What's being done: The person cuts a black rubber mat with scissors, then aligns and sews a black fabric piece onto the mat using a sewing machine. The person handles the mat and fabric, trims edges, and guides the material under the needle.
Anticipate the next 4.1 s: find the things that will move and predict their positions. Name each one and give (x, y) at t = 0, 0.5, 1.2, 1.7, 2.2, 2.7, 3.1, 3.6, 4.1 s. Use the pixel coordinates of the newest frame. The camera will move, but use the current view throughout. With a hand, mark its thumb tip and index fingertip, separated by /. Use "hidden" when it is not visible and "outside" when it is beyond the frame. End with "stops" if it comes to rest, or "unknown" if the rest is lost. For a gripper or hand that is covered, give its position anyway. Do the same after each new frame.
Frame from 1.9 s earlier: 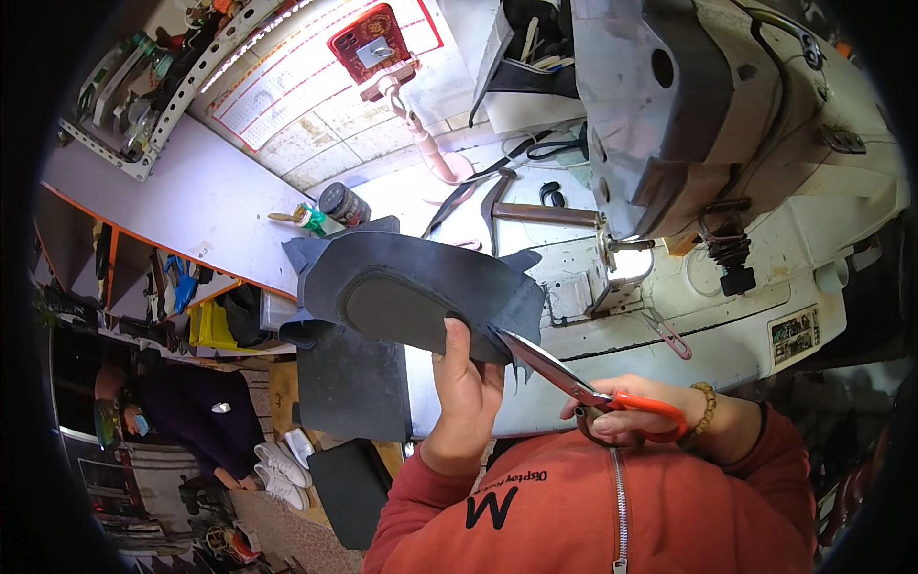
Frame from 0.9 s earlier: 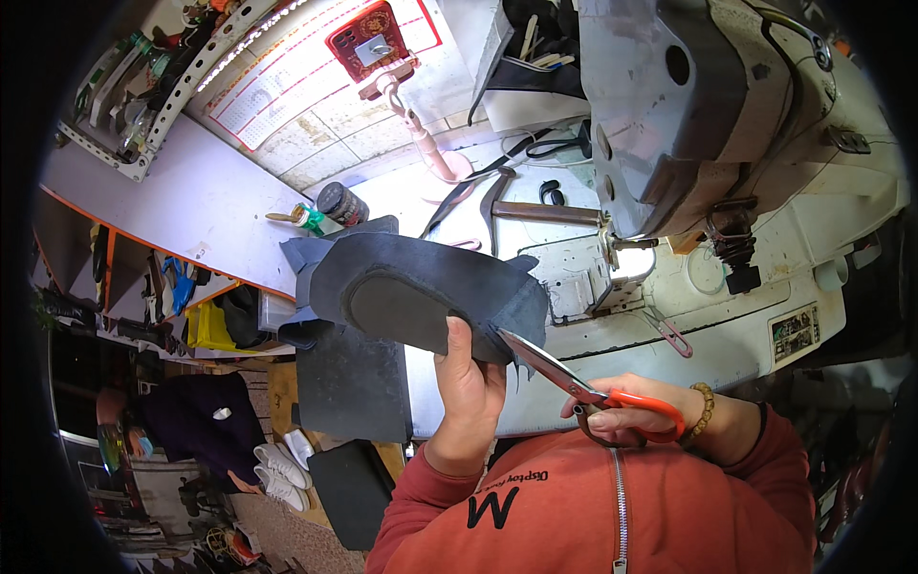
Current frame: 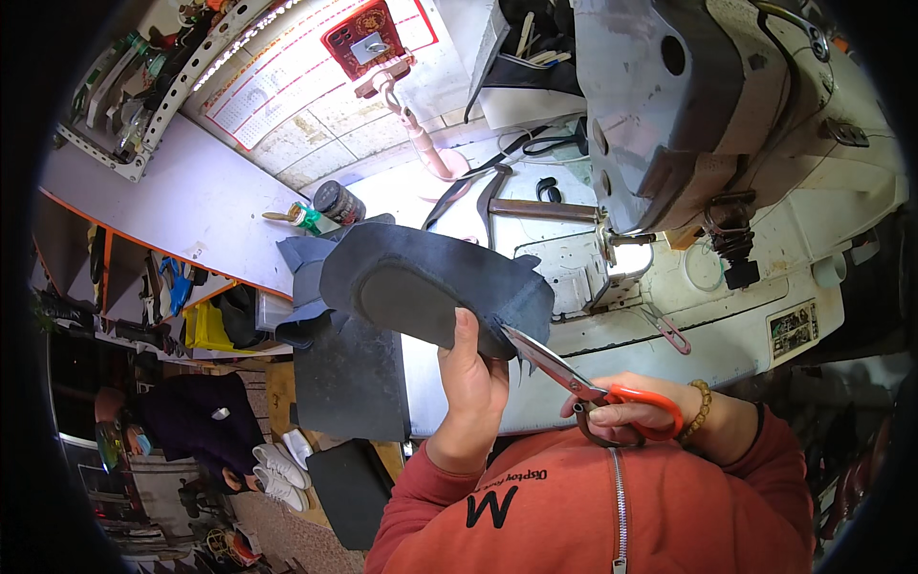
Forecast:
black shoe upper with blue lining: (427, 290) (426, 291) (436, 291) (442, 287) (437, 291) (445, 288) (440, 288) (435, 291) (446, 291)
left hand: (455, 310)/(464, 286) (459, 312)/(463, 288) (459, 313)/(471, 291) (460, 308)/(483, 292) (459, 313)/(479, 293) (463, 311)/(483, 293) (458, 307)/(481, 292) (461, 312)/(474, 292) (464, 313)/(483, 297)

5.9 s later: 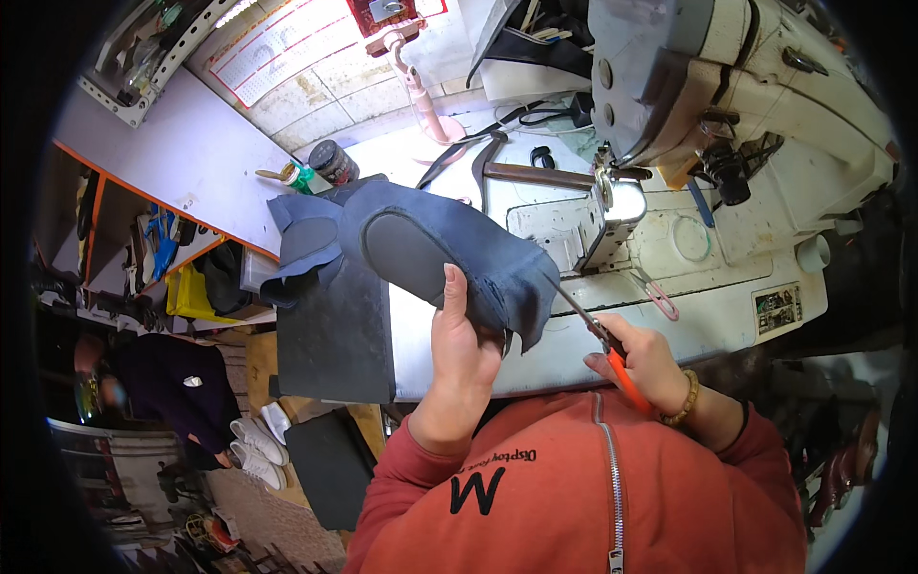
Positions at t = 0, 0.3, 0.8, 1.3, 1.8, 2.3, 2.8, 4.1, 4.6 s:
orange-handled scissors: (604, 337) (603, 352) (616, 347) (585, 340) (568, 337) (580, 342) (582, 351) (564, 381) (574, 356)
black shoe upper with blue lining: (438, 258) (441, 270) (460, 305) (464, 299) (462, 304) (478, 290) (500, 303) (501, 306) (476, 266)
left hand: (445, 267)/(474, 252) (453, 277)/(475, 263) (458, 338)/(417, 276) (457, 324)/(429, 282) (443, 337)/(424, 299) (463, 333)/(464, 310) (443, 317)/(449, 306) (471, 364)/(468, 359) (442, 304)/(437, 305)
right hand: (588, 364)/(596, 328) (591, 382)/(600, 348) (602, 373)/(605, 341) (574, 371)/(571, 332) (554, 365)/(552, 326) (564, 370)/(566, 332) (569, 378)/(570, 347) (564, 406)/(560, 389) (565, 381)/(559, 370)

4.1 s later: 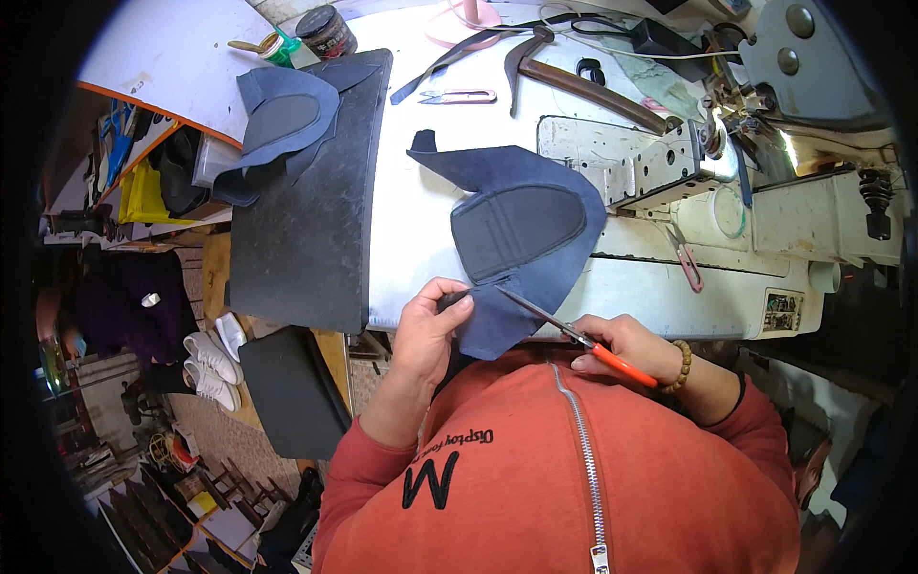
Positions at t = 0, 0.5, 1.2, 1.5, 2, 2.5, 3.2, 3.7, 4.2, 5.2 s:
orange-handled scissors: (577, 336) (600, 312) (584, 344) (595, 349) (587, 328) (446, 226) (602, 202) (638, 253) (605, 307) (600, 325)
black shoe upper with blue lining: (519, 232) (499, 177) (495, 169) (480, 92) (497, 202) (541, 179) (478, 260) (469, 246) (457, 229) (464, 232)
left hand: (470, 299)/(467, 292) (449, 218)/(442, 219) (451, 186)/(460, 185) (449, 61)/(448, 55) (452, 275)/(454, 267) (461, 254)/(462, 226) (475, 318)/(462, 289) (514, 316)/(532, 288) (435, 265)/(450, 232) (452, 272)/(461, 239)
right hand: (574, 367)/(569, 344) (587, 342)/(576, 324) (576, 384)/(561, 344) (580, 389)/(565, 346) (566, 356)/(564, 317) (470, 254)/(443, 192) (567, 245)/(569, 182) (612, 286)/(618, 243) (599, 353)/(595, 306) (600, 358)/(583, 342)

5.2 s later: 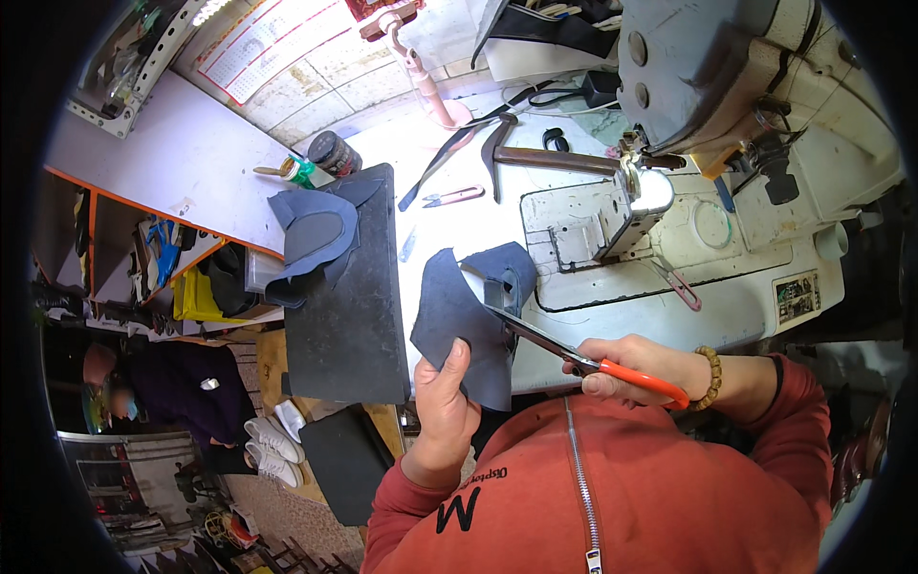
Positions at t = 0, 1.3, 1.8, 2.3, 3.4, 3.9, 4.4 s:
orange-handled scissors: (581, 362) (682, 311) (710, 264) (708, 257) stops
black shoe upper with blue lining: (473, 309) (472, 305) (480, 235) stops
black shoe upper with blue lining: (311, 237) (311, 237) (311, 237) (309, 239) (474, 306) (520, 328) (554, 341)
left hand: (456, 341)/(461, 315) (414, 310)/(431, 300) (376, 254)/(363, 254) (285, 265)/(281, 259) (408, 355)/(400, 303) (460, 365)/(462, 312) (491, 371)/(489, 318)
right hand: (579, 387)/(575, 378) (670, 336)/(686, 299) (716, 288)/(727, 254) (718, 284)/(726, 256) (587, 296)/(588, 281) (611, 314)/(631, 271) (577, 319)/(571, 297)

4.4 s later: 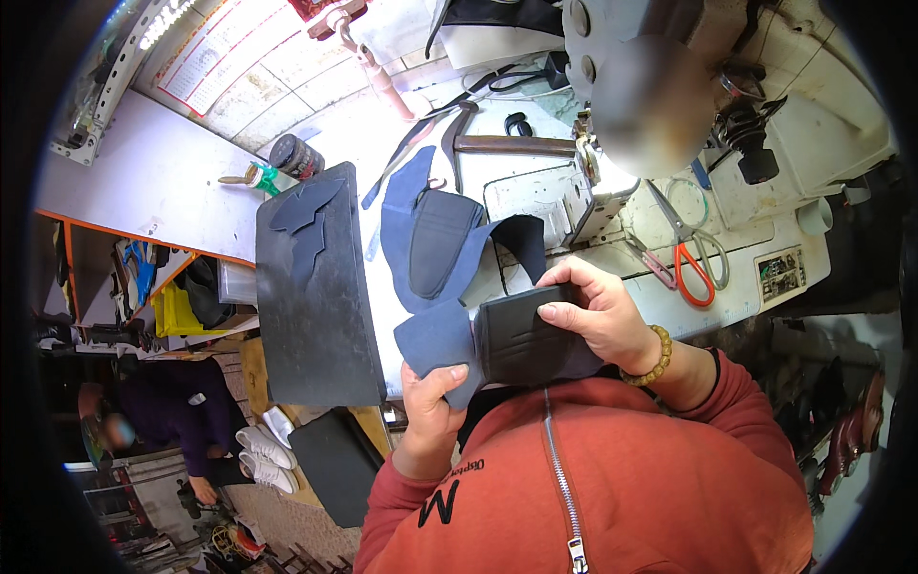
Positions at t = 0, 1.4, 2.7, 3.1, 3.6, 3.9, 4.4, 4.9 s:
orange-handled scissors: (681, 234) (681, 234) (688, 235) (704, 280) (534, 338) (537, 338) (546, 327) (536, 335)
black shoe upper with blue lining: (519, 337) (522, 330) (503, 321) (472, 330) (450, 340) (451, 340) (460, 339) (464, 342)
left hand: (457, 371)/(453, 316) (472, 362)/(480, 346) (479, 306)/(484, 284) (445, 310)/(451, 293) (406, 320)/(423, 303) (406, 318)/(422, 303) (414, 316)/(428, 301) (422, 319)/(436, 304)
right hand: (543, 312)/(535, 289) (552, 340)/(551, 333) (705, 279)/(708, 243) (681, 299)/(702, 259) (538, 368)/(534, 328) (541, 368)/(534, 330) (558, 372)/(547, 320) (539, 364)/(527, 323)

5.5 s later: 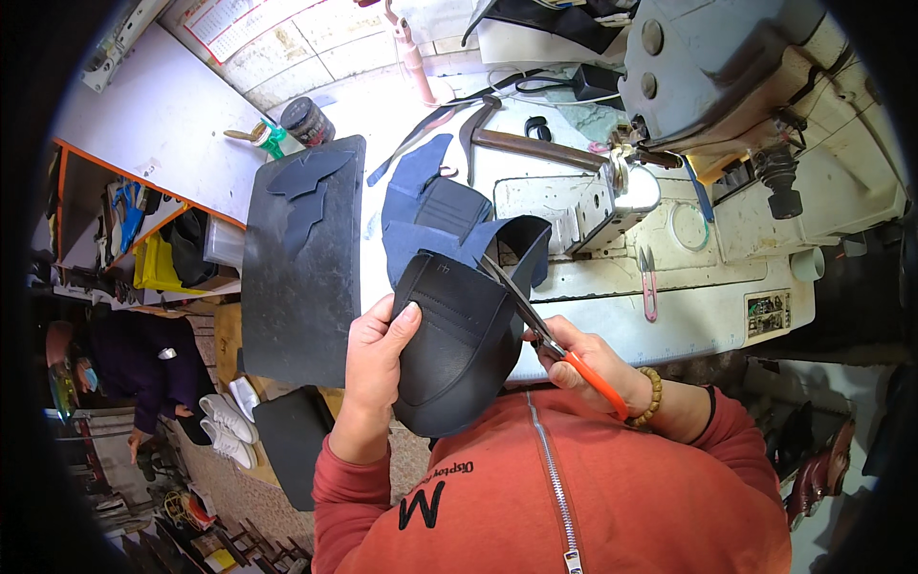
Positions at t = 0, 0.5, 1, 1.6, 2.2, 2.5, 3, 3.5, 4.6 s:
black shoe upper with blue lining: (453, 337) (442, 340) (441, 339) (445, 346) (450, 352) (453, 353) (454, 355) (456, 360) (468, 372)
left hand: (415, 306)/(430, 297) (407, 302)/(421, 298) (408, 301)/(418, 300) (413, 306)/(424, 307) (423, 311)/(434, 319) (428, 313)/(434, 329) (430, 314)/(439, 330) (440, 322)/(446, 336) (459, 335)/(458, 346)
right hand: (537, 372)/(528, 345) (539, 379)/(534, 352) (540, 382)/(540, 355) (554, 387)/(547, 364) (546, 387)/(547, 359) (541, 381)/(544, 356) (544, 390)/(548, 363) (546, 388)/(552, 361) (546, 385)/(543, 357)

